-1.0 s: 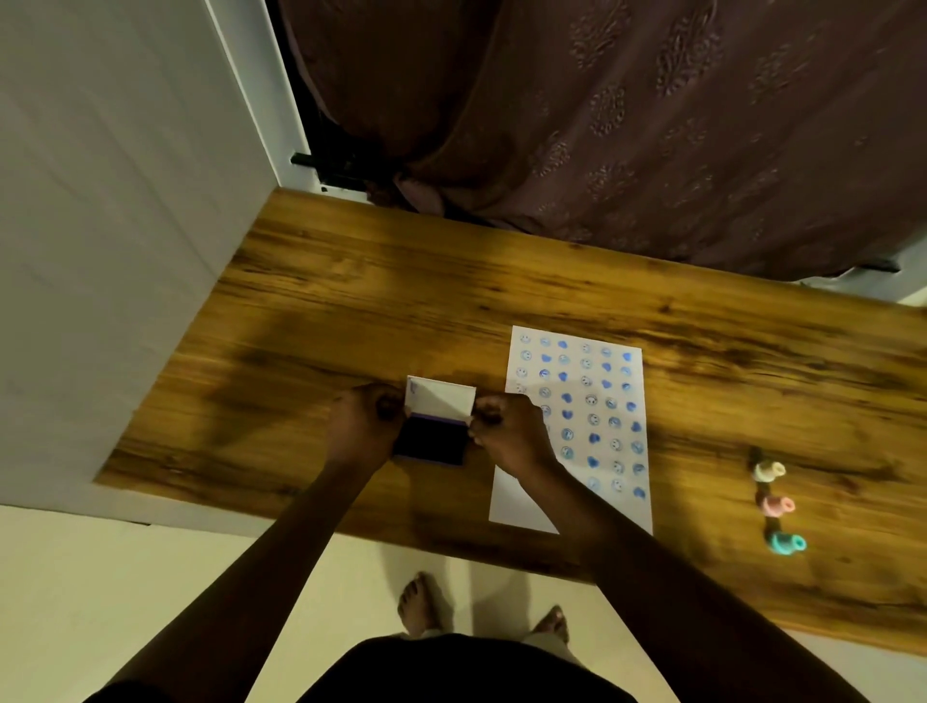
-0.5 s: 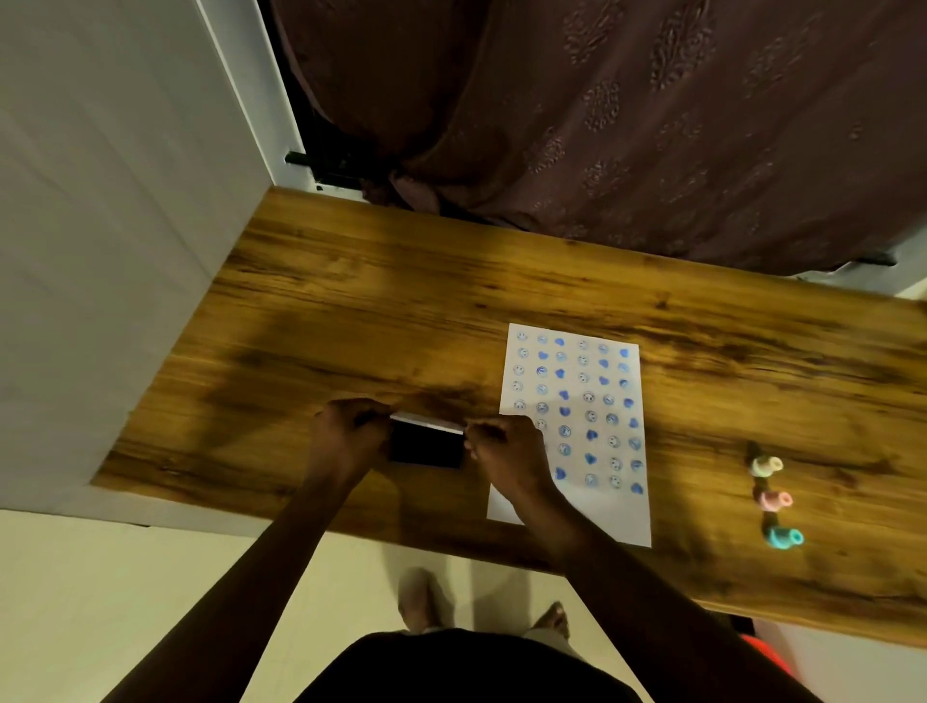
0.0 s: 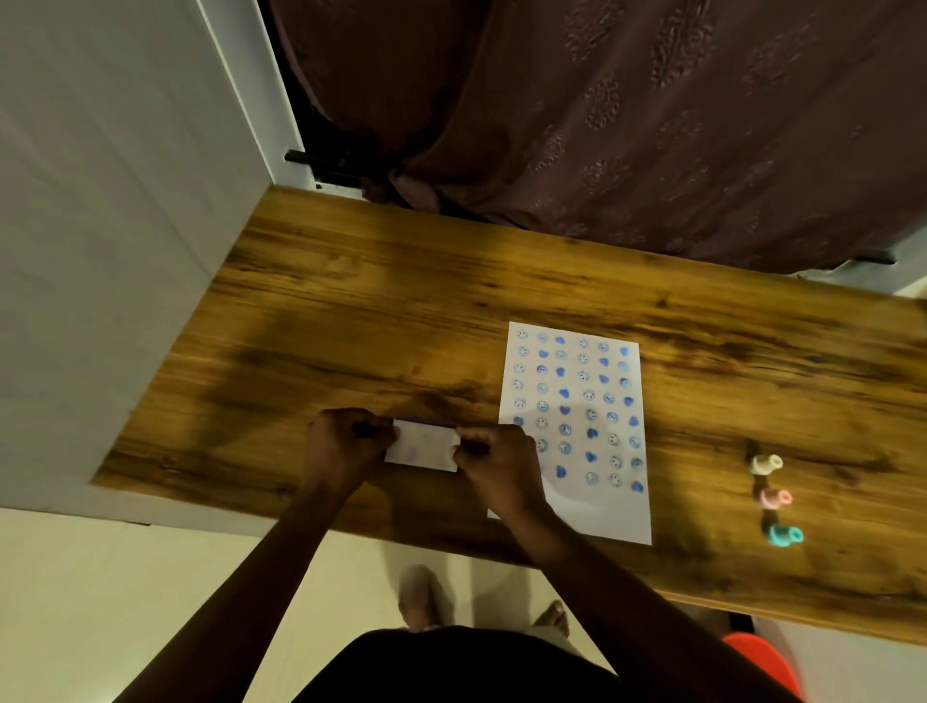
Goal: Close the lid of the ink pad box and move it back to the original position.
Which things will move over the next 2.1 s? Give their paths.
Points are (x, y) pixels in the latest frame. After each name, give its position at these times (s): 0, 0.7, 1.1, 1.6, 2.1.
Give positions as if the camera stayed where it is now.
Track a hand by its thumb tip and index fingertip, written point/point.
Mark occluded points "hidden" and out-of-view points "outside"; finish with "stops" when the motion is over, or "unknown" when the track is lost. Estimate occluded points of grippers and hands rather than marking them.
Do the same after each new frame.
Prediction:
ink pad box with white lid: (423, 445) (423, 443) (466, 422) (633, 431) (719, 496)
left hand: (394, 433)/(393, 428) (398, 429)/(389, 426) (440, 407)/(433, 407) (608, 413)/(609, 410) (692, 473)/(686, 469)
right hand: (452, 446)/(455, 426) (455, 441)/(456, 420) (495, 426)/(502, 398) (671, 437)/(675, 411) (754, 505)/(749, 479)

